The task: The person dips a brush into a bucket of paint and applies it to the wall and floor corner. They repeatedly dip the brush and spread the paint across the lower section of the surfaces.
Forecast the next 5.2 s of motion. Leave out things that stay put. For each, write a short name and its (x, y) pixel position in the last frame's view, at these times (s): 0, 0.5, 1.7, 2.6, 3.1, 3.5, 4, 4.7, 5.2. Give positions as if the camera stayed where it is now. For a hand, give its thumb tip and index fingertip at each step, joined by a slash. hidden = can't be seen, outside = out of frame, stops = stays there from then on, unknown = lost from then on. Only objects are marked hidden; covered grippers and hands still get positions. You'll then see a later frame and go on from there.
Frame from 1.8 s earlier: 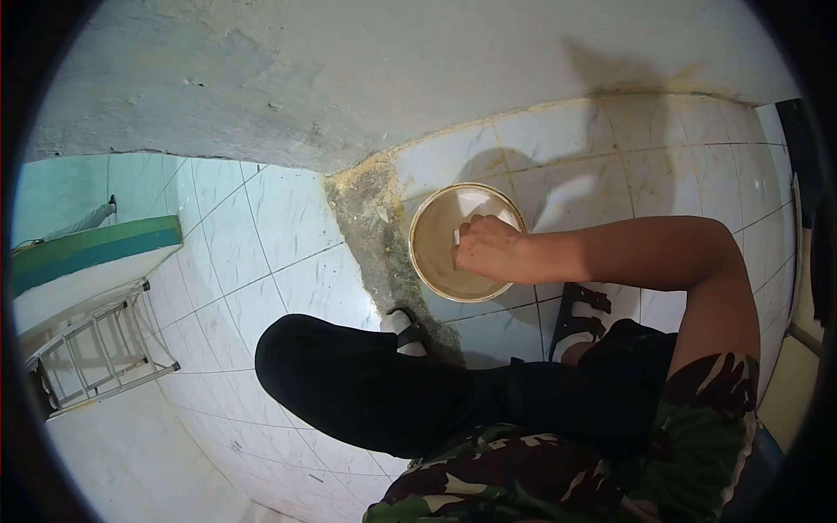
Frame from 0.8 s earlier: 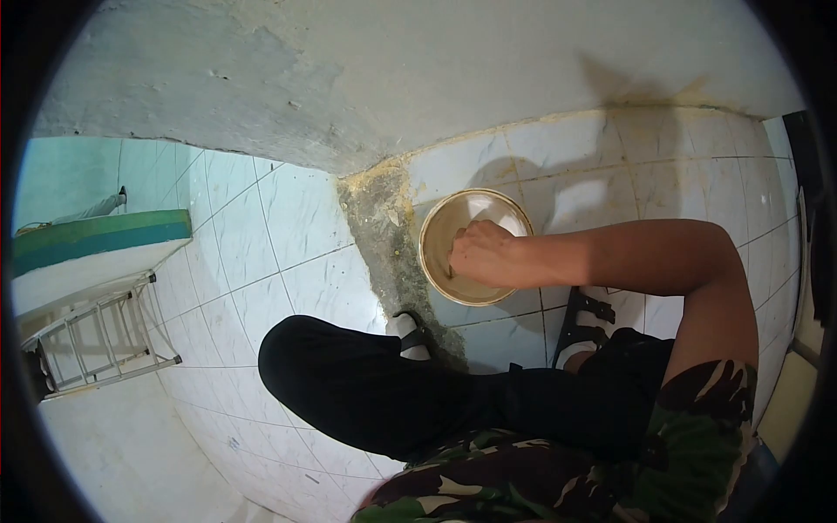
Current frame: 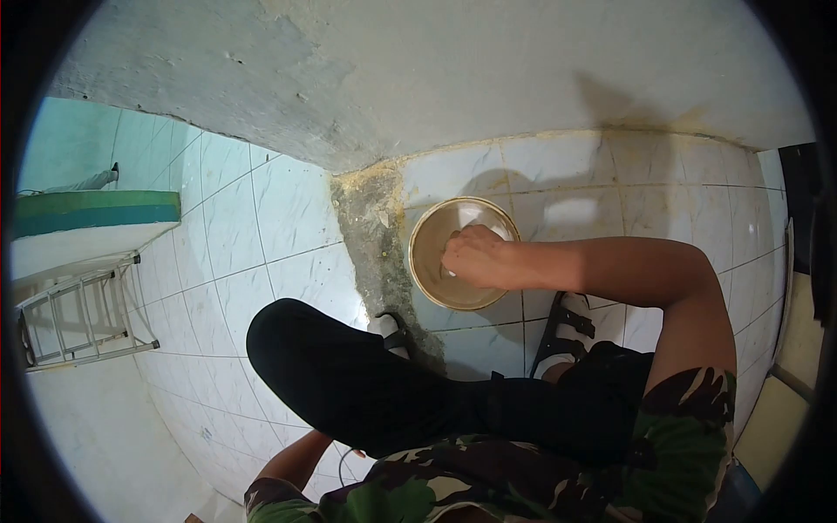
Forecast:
round cream paint bucket: (464, 254) (464, 254) (464, 254) (464, 254) (464, 254) (463, 255) (519, 250) (529, 249) (527, 249)
white paint-covered brush: (450, 258) hidden hidden hidden hidden (477, 253) (560, 246) (576, 238) (579, 232)
left hand: (267, 343)/(273, 335) (312, 355)/(317, 345) (305, 353)/(313, 339) (293, 326)/(291, 323) (435, 268)/(434, 251) (411, 219)/(412, 230) (466, 213)/(462, 225) (489, 206)/(475, 225) (481, 208)/(467, 215)
right hand: (469, 268)/(469, 268) (482, 268)/(482, 268) (470, 267)/(465, 263) (472, 262)/(466, 260) (437, 265)/(430, 263) (513, 263)/(514, 256) (595, 266)/(591, 254) (613, 260)/(608, 239) (613, 253)/(611, 240)

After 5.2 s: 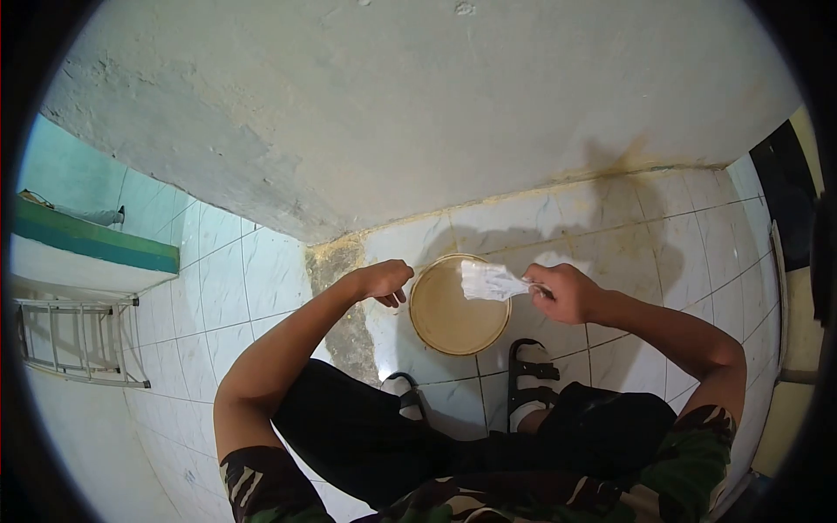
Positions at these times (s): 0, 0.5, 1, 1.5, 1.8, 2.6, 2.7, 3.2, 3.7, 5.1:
white paint-covered brush: (498, 282) (496, 294) (500, 294) (492, 301) (494, 301) (453, 298) (449, 299) (459, 302) (499, 279) (580, 127)
left hand: (413, 270)/(407, 278) (403, 285)/(399, 284) (402, 284)/(398, 283) (402, 281)/(398, 281) (401, 282)/(397, 281) (401, 286)/(408, 279) (403, 282)/(409, 278) (403, 285)/(408, 278) (443, 355)/(426, 341) (462, 327)/(460, 306)
right hand: (535, 298)/(532, 286) (533, 293)/(528, 297) (539, 292)/(528, 301) (528, 299)/(523, 303) (527, 300)/(524, 303) (466, 305)/(474, 302) (459, 306)/(468, 303) (478, 304)/(489, 302) (536, 285)/(536, 281) (595, 149)/(596, 158)

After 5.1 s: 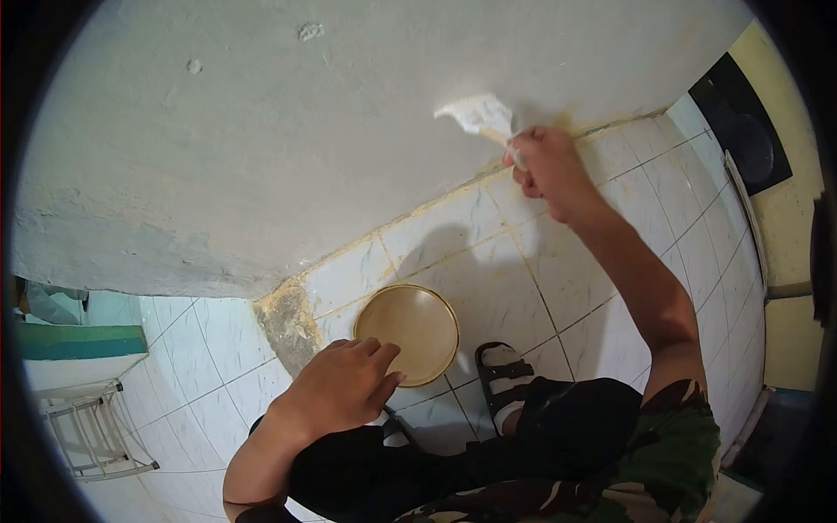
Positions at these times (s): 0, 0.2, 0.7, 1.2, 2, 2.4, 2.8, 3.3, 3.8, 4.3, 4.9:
white paint-covered brush: (488, 122) (503, 92) (476, 208) (469, 202) (487, 113) (475, 187) (461, 201) (457, 190) (523, 59) (501, 109) (494, 193)
left hand: (400, 378)/(395, 354) (396, 379)/(391, 355) (394, 375)/(388, 351) (388, 369)/(382, 347) (393, 382)/(386, 359) (393, 379)/(387, 354) (387, 375)/(381, 350) (377, 380)/(373, 355) (397, 381)/(391, 355) (404, 365)/(395, 342) (398, 364)/(389, 342)
right hand: (509, 143)/(513, 153) (527, 130)/(531, 134) (487, 231)/(488, 212) (479, 224)/(480, 208) (512, 150)/(514, 133) (493, 214)/(491, 195) (470, 223)/(469, 209) (468, 206)/(470, 198) (557, 110)/(559, 85) (511, 159)/(511, 133) (503, 217)/(503, 205)

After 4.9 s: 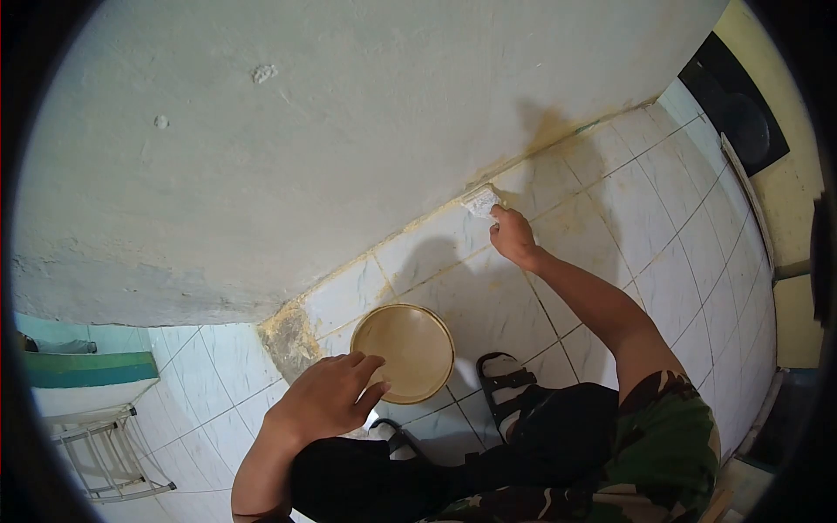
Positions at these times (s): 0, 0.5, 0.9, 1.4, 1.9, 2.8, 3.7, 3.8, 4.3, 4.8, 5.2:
white paint-covered brush: (484, 203) (477, 200) (483, 188) (474, 200) (483, 205) (490, 187) (489, 166) (494, 150) (503, 174) (485, 93) outside
right hand: (494, 227)/(494, 214) (486, 218)/(484, 207) (495, 215)/(494, 200) (482, 218)/(481, 207) (495, 227)/(494, 215) (505, 212)/(504, 198) (505, 177)/(504, 165) (515, 162)/(512, 147) (522, 188)/(521, 180) (520, 86)/(519, 73) outside

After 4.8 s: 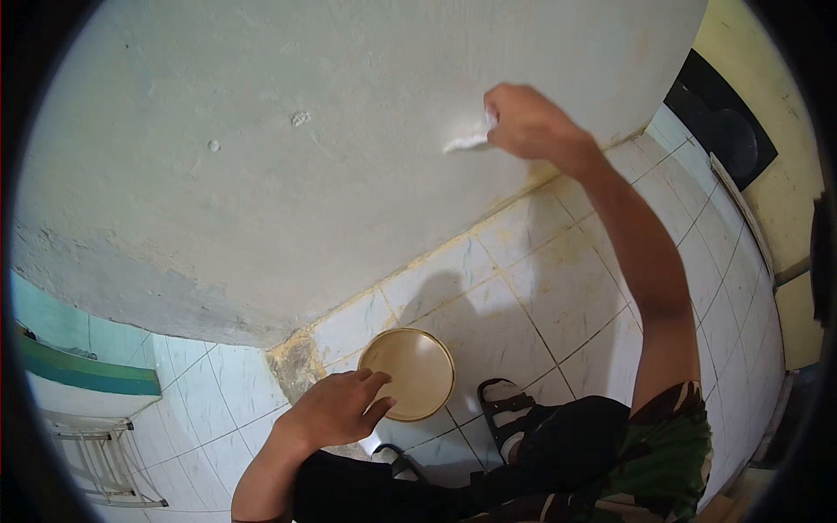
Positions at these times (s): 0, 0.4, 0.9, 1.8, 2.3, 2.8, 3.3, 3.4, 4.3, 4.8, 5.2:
white paint-covered brush: (473, 139) (528, 10) (468, 153) (493, 233) (486, 221) (483, 228) (491, 229) (484, 231) (540, 31) (491, 133) (493, 225)
right hand: (502, 131)/(501, 120) (542, 40)/(547, 29) (483, 194)/(484, 176) (501, 250)/(504, 245) (496, 237)/(498, 231) (495, 236)/(495, 231) (502, 237)/(504, 232) (496, 241)/(498, 235) (556, 56)/(559, 48) (503, 172)/(505, 156) (506, 242)/(506, 235)

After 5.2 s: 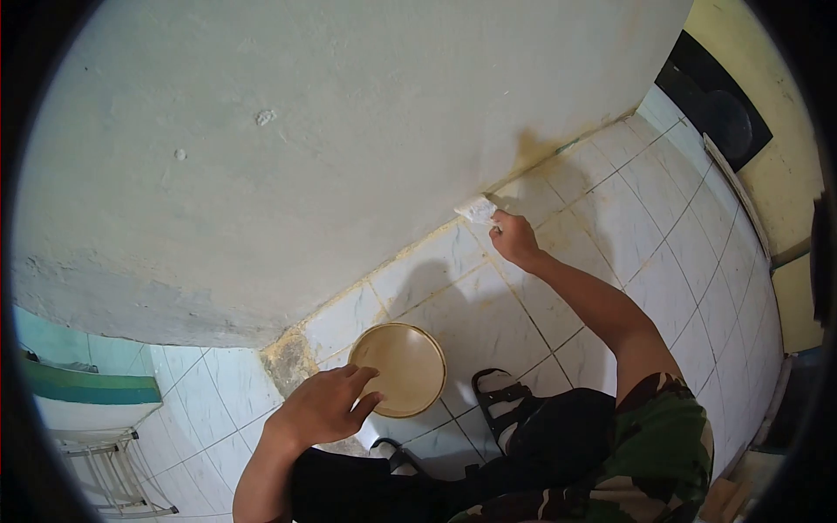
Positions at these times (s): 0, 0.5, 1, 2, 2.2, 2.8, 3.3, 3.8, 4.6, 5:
round cream paint bucket: (398, 370) (398, 370) (398, 370) (398, 370) (398, 370) (398, 370) (422, 347) (479, 311) (533, 282) (534, 281)
white paint-covered brush: (480, 212) (495, 117) (521, 25) (469, 213) (475, 191) (478, 140) (466, 223) (504, 274) (559, 271) (544, 274)
left hand: (381, 396)/(372, 375) (381, 397)/(373, 376) (381, 390)/(374, 369) (373, 387)/(365, 366) (371, 389)/(363, 367) (328, 334)/(335, 345) (367, 342)/(386, 353) (415, 307)/(429, 317) (485, 304)/(491, 308) (501, 313)/(483, 332)
right hand: (495, 229)/(494, 222) (518, 128)/(522, 122) (529, 51)/(535, 35) (480, 226)/(483, 221) (489, 200)/(491, 195) (513, 160)/(517, 148) (496, 231)/(502, 220) (540, 260)/(529, 249) (571, 254)/(563, 258) (560, 273)/(559, 271)

